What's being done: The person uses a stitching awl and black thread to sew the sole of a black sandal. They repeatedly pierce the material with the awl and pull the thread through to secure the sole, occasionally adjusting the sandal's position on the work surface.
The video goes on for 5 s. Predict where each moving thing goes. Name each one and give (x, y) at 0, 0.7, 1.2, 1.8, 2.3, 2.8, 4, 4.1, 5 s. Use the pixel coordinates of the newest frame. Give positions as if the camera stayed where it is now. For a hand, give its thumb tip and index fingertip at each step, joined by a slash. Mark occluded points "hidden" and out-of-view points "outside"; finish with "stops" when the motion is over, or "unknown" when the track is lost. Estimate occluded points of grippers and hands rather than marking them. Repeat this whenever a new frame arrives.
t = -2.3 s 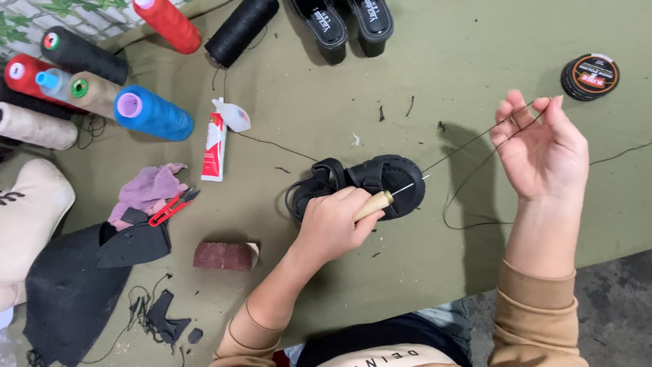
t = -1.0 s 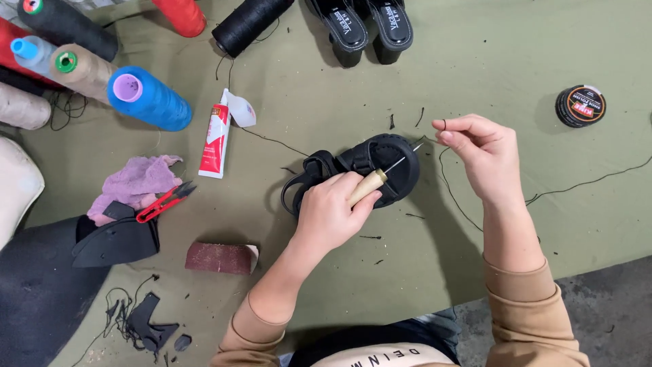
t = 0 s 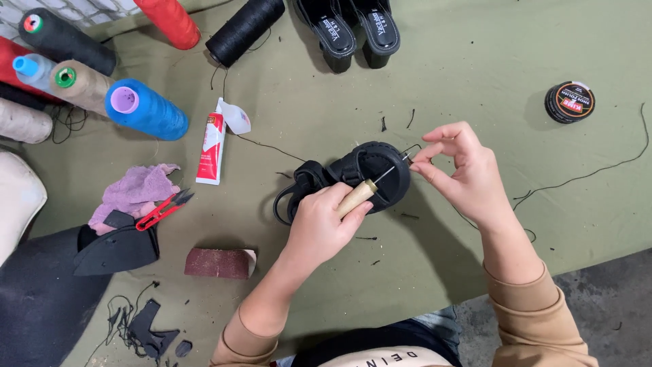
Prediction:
black strap sandal: (344, 175) (338, 187) (338, 193) (325, 206) (324, 187) (322, 175) (323, 172) (323, 172) (305, 190)
wooden-handled stitching awl: (362, 193) (352, 205) (354, 215) (345, 227) (344, 199) (337, 191) (337, 187) (338, 187) (317, 210)
long black thread: (414, 160) (405, 164) (400, 174) (383, 185) (440, 211) (440, 211) (440, 211) (440, 211) (357, 170)
left hand: (364, 206)/(355, 206) (345, 213)/(357, 230) (349, 227)/(358, 243) (353, 244)/(350, 254) (343, 211)/(344, 226) (339, 203)/(333, 219) (340, 199)/(333, 215) (345, 203)/(329, 205) (307, 218)/(317, 237)
right hand: (417, 166)/(426, 140) (408, 164)/(410, 162) (407, 177)/(399, 179) (379, 226)/(381, 195) (356, 175)/(378, 162) (353, 162)/(373, 150) (356, 155)/(363, 151) (357, 154)/(363, 152) (369, 169)/(348, 174)

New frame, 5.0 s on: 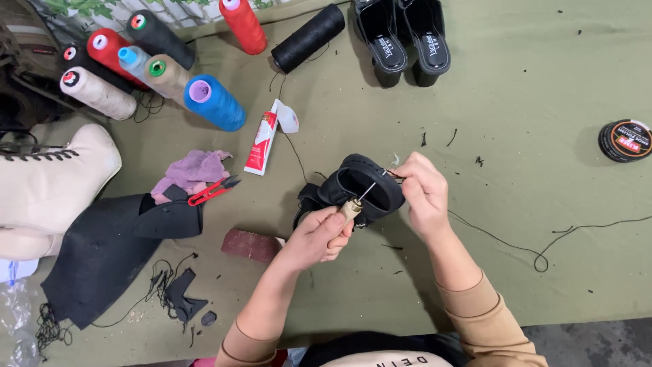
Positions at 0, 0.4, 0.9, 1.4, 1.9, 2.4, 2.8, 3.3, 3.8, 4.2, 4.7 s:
wooden-handled stitching awl: (351, 209) (356, 212) (363, 213) (366, 214) (363, 215) (350, 206) (344, 211) (347, 213) (343, 209) (341, 207) (337, 209)
long black thread: (395, 176) (395, 173) (406, 177) (408, 177) (405, 176) (392, 164) (380, 172) stops
left hand: (342, 215)/(348, 234) (345, 217)/(351, 238) (354, 217)/(358, 238) (356, 218)/(360, 239) (353, 221)/(357, 240) (338, 211)/(346, 232) (333, 214)/(339, 235) (334, 216)/(340, 238) (333, 213)/(339, 235) (330, 211)/(336, 233) (326, 212)/(333, 235)
right hand: (408, 176)/(387, 179) (398, 172)/(389, 167) (416, 179)/(407, 172) (415, 178)/(404, 171) (403, 166)/(404, 168) (381, 151)/(387, 166) (373, 160)/(373, 170) (386, 182)/(385, 178) (383, 169)/(384, 174) (383, 177)/(374, 171) (382, 177)/(379, 177)

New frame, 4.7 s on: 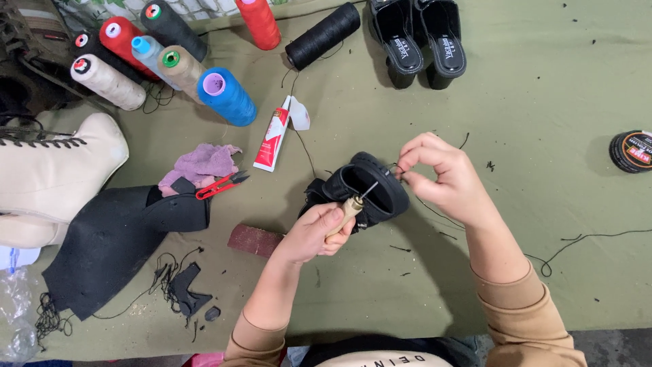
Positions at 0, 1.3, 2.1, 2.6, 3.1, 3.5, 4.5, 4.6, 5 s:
black strap sandal: (350, 187) (356, 184) (355, 176) (355, 177) (351, 171) (364, 111) (348, 116) stops
wooden-handled stitching awl: (352, 206) (354, 198) (357, 187) (357, 190) (353, 184) (382, 120) (353, 133) (353, 132) (362, 138)
long black thread: (399, 171) (445, 80) (409, 143) (394, 151) (387, 143) (493, 212) stops
left hand: (341, 209)/(347, 232) (348, 200)/(347, 226) (346, 190)/(353, 214) (346, 193)/(354, 217) (342, 186)/(350, 210) (372, 126)/(384, 151) (358, 146)/(352, 161) (358, 146)/(353, 160) (350, 143)/(362, 164)
right hand: (402, 175)/(399, 175) outside/(514, 19) (406, 132)/(402, 127) (397, 152)/(408, 136) (400, 147)/(395, 137) (405, 88)/(410, 79) (377, 92)/(385, 84) (376, 91)/(383, 82) (382, 94)/(388, 85)

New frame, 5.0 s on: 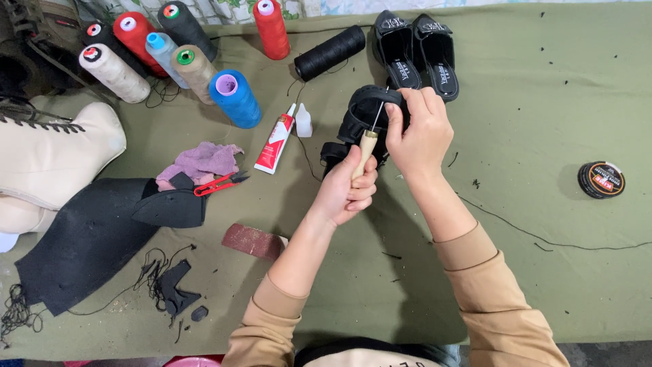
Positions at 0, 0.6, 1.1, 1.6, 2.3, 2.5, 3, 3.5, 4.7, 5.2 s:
black strap sandal: (361, 122) (362, 122) (367, 123) (370, 126) (371, 124) (373, 130) (372, 125) (375, 126) (386, 150) (388, 150)
wooden-handled stitching awl: (368, 143) (367, 143) (371, 144) (375, 145) (371, 147) (375, 156) (376, 152) (374, 154) (367, 185) (363, 193)
long black thread: (489, 213) (489, 213) (489, 213) (489, 213) (489, 213) (489, 213) (489, 213) (489, 213) (447, 131) (450, 132)
left hand: (356, 146)/(366, 167) (360, 149)/(366, 167) (362, 150)/(368, 168) (372, 151)/(375, 169) (379, 160)/(361, 170) (361, 155)/(371, 179) (361, 150)/(374, 175) (374, 165)/(369, 181) (365, 197)/(360, 211) (363, 205)/(357, 219)
right hand: (390, 103)/(396, 96) (391, 103)/(399, 98) (395, 103)/(403, 98) (402, 106)/(413, 100) (402, 119)/(458, 80) (402, 122)/(466, 87) (401, 117)/(467, 86) (403, 115)/(467, 84) (416, 142)/(428, 130) (423, 141)/(428, 124)

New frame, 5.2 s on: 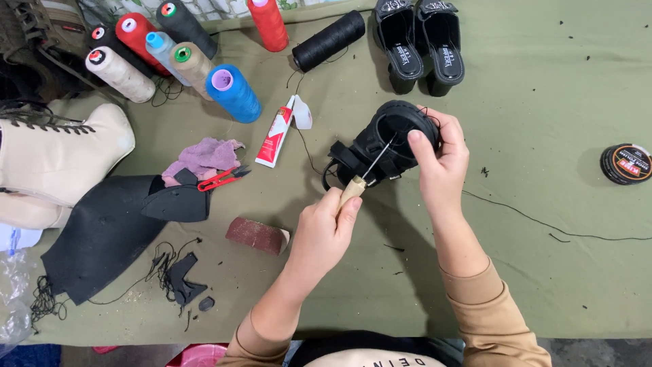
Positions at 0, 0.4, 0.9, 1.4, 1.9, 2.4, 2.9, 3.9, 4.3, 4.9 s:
black strap sandal: (379, 143) (380, 144) (382, 145) (383, 146) (383, 150) (380, 148) (380, 148) (392, 185) (392, 185) (385, 191)
wooden-handled stitching awl: (354, 189) (354, 191) (345, 183) (354, 195) (357, 188) (358, 189) (316, 211) (357, 232) (391, 251) (377, 147)
long black thread: (436, 122) (433, 121) (404, 135) (407, 142) (409, 143) (407, 144) (375, 160) (439, 195) (460, 179) (448, 196)
left hand: (352, 201)/(349, 215) (352, 202)/(347, 219) (349, 200)/(335, 197) (356, 212)/(342, 212) (358, 201)/(350, 207) (358, 201)/(355, 210) (306, 226)/(320, 202) unknown
right hand: (414, 132)/(419, 114) (408, 133)/(419, 116) (407, 134)/(422, 117) (410, 137)/(421, 120) (411, 144)/(418, 125) (413, 143)/(417, 126) (422, 136)/(419, 123) (450, 187)/(456, 172) (451, 185)/(447, 181) (453, 189)/(447, 192)

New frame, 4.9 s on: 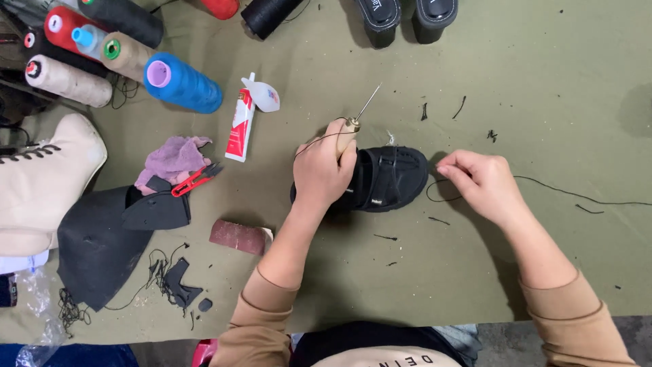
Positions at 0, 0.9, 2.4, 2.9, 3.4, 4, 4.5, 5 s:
wooden-handled stitching awl: (347, 131) (353, 128) (62, 160) hidden hidden (348, 175) stops
long black thread: (436, 183) (458, 152) (459, 168) (438, 174) (439, 175) (438, 174) (439, 182) (475, 178)
left hand: (353, 145)/(343, 126) (359, 142)/(350, 143) (102, 183)/(108, 169) (80, 169)/(89, 163) unknown
right hand: (446, 168)/(440, 172) (440, 180)/(436, 165) (469, 172)/(479, 168) (431, 182)/(431, 170) (436, 180)/(434, 179) (432, 182)/(430, 178) (435, 185)/(449, 201) (487, 175)/(505, 195)

